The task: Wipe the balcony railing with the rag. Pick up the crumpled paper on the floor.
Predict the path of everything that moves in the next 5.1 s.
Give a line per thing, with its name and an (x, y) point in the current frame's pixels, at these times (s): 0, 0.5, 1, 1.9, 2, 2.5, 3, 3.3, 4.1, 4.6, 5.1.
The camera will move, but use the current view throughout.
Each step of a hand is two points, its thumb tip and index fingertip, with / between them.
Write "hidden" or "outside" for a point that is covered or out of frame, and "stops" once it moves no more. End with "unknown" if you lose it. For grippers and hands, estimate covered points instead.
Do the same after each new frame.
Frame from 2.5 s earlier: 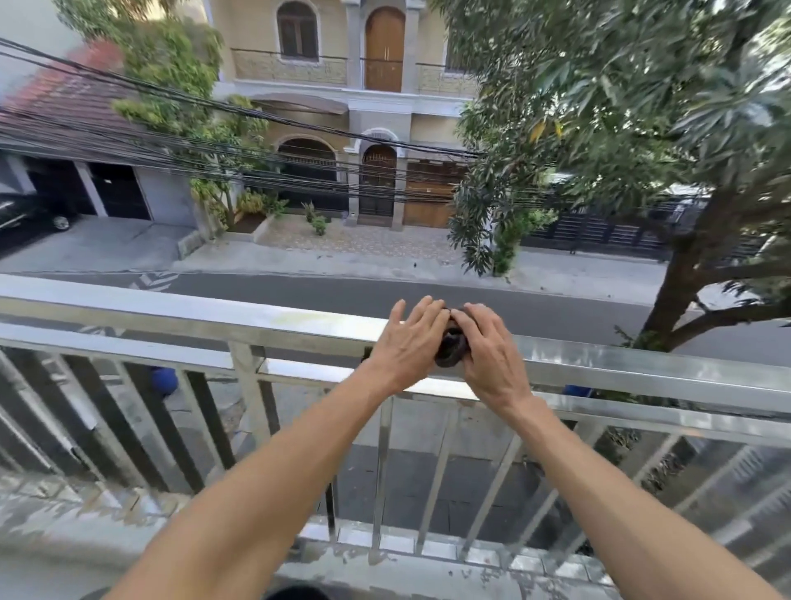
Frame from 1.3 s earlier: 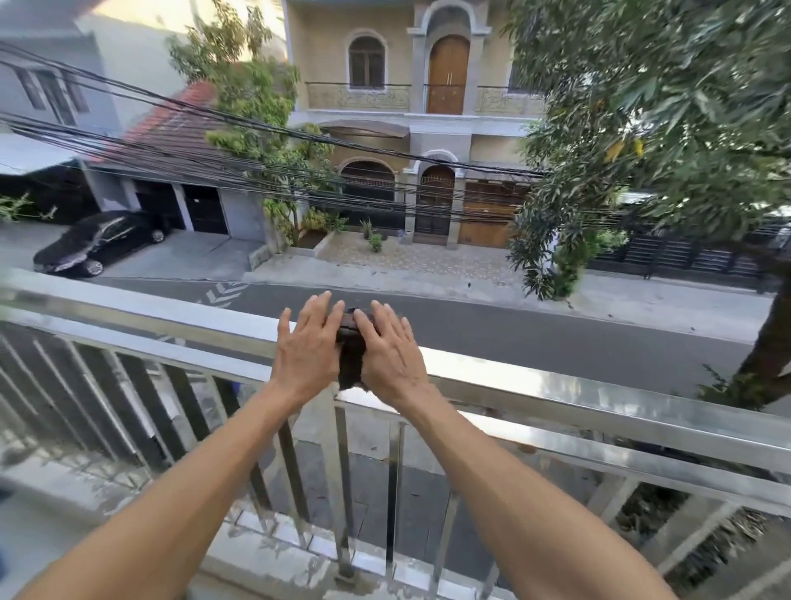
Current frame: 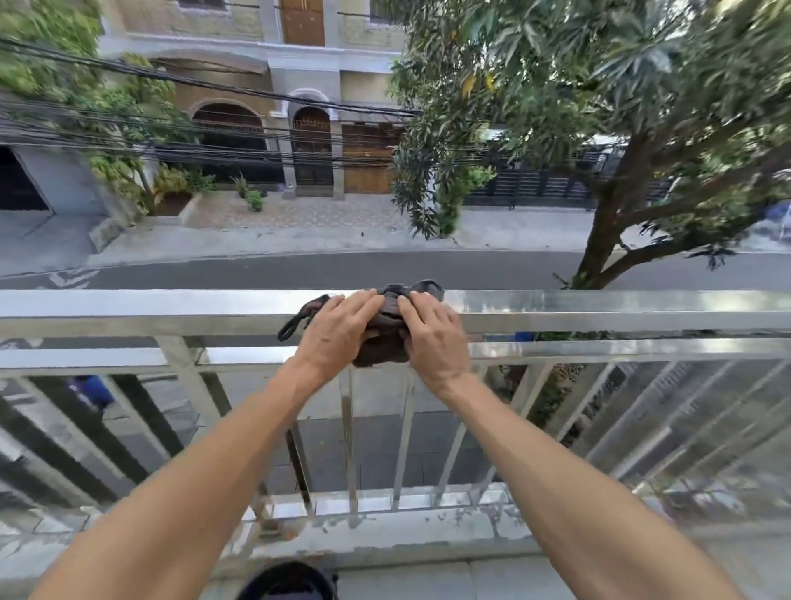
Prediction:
dark gray rag: (387, 324) (401, 323) (671, 387) outside outside outside outside (642, 585) outside outside outside
left hand: (367, 330)/(376, 301) (372, 327)/(386, 302) (646, 389)/(664, 366) outside outside outside outside (625, 577)/(637, 583) outside outside outside
right hand: (411, 337)/(404, 306) (434, 331)/(423, 311) (694, 400)/(692, 381) outside outside outside outside outside outside outside outside

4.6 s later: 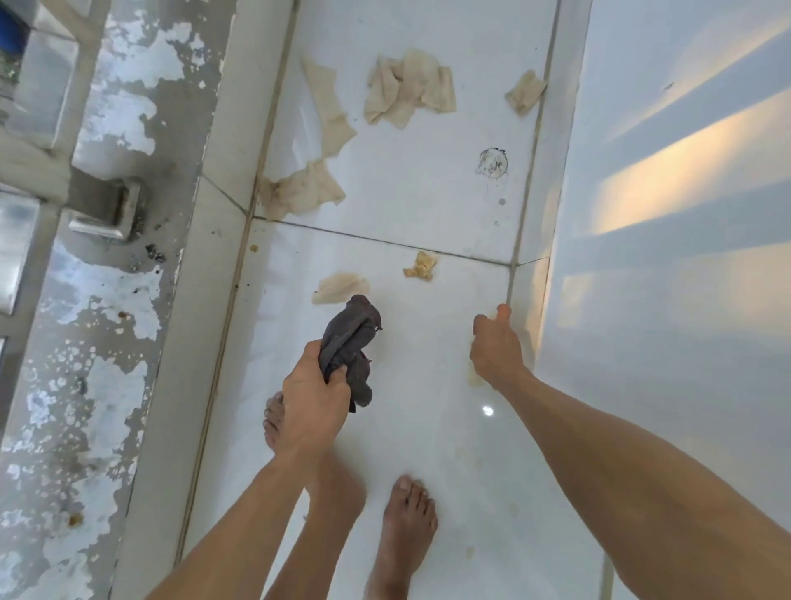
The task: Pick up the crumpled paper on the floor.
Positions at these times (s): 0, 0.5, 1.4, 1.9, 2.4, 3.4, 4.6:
dark gray rag: (350, 345) (328, 334) (262, 286) (256, 199) (275, 161) (348, 79) outside
bunch of crumpled beige paper: (476, 375) (419, 265) (313, 303) (296, 165) (314, 181) (373, 86) (465, 5)
left hand: (333, 367)/(338, 353) (351, 401)/(357, 404) (255, 308)/(255, 288) (247, 230)/(252, 208) (272, 181)/(271, 163) (340, 99)/(340, 77) outside
right hand: (492, 343)/(484, 339) (435, 278)/(435, 259) (334, 299)/(320, 296) (333, 203)/(322, 193) (345, 179)/(330, 177) (401, 102)/(396, 87) (484, 18)/(483, 18)

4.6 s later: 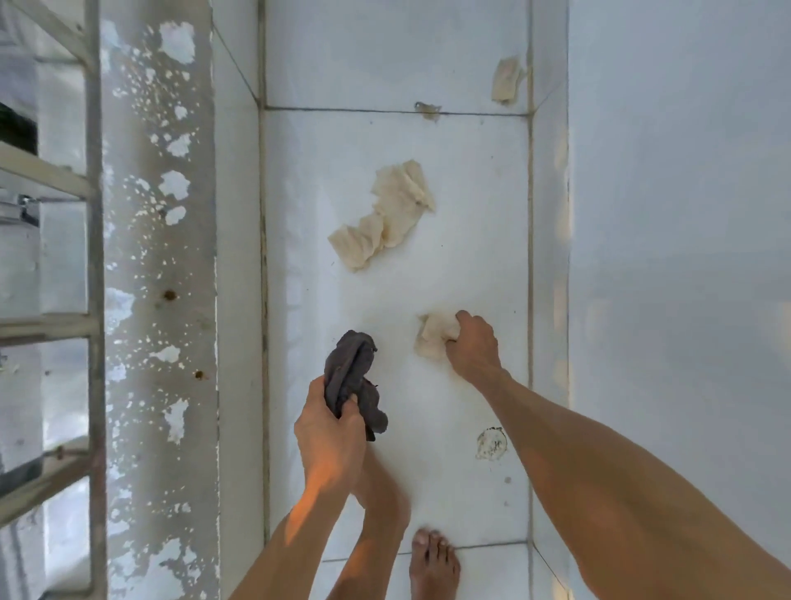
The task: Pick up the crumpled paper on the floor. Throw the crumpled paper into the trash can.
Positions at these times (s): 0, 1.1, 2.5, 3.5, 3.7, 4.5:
dark gray rag: (353, 376) (360, 207) outside hidden hidden hidden
bunch of crumpled beige paper: (436, 335) (383, 246) (444, 117) outside outside outside
left hand: (347, 399)/(350, 375) (361, 230)/(358, 213) outside unknown
right hand: (458, 343)/(457, 332) (407, 223)/(396, 211) (466, 26)/(470, 17) unknown

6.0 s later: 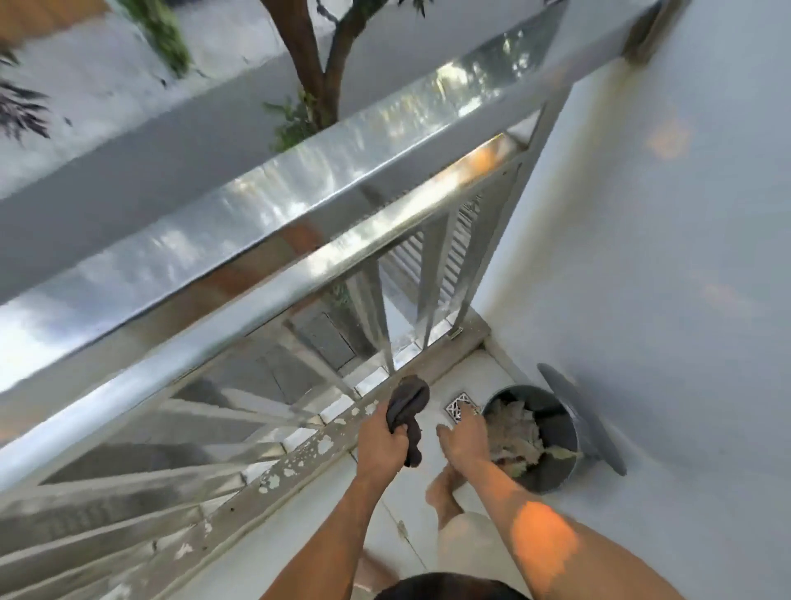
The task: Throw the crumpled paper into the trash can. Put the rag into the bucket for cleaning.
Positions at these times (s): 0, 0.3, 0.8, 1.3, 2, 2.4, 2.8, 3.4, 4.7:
dark gray rag: (407, 411) (270, 491) outside outside outside hidden hidden hidden outside
left hand: (395, 430)/(403, 407) (256, 521)/(266, 498) outside outside outside unknown
right hand: (440, 428)/(457, 412) (303, 493)/(308, 449) outside outside outside unknown

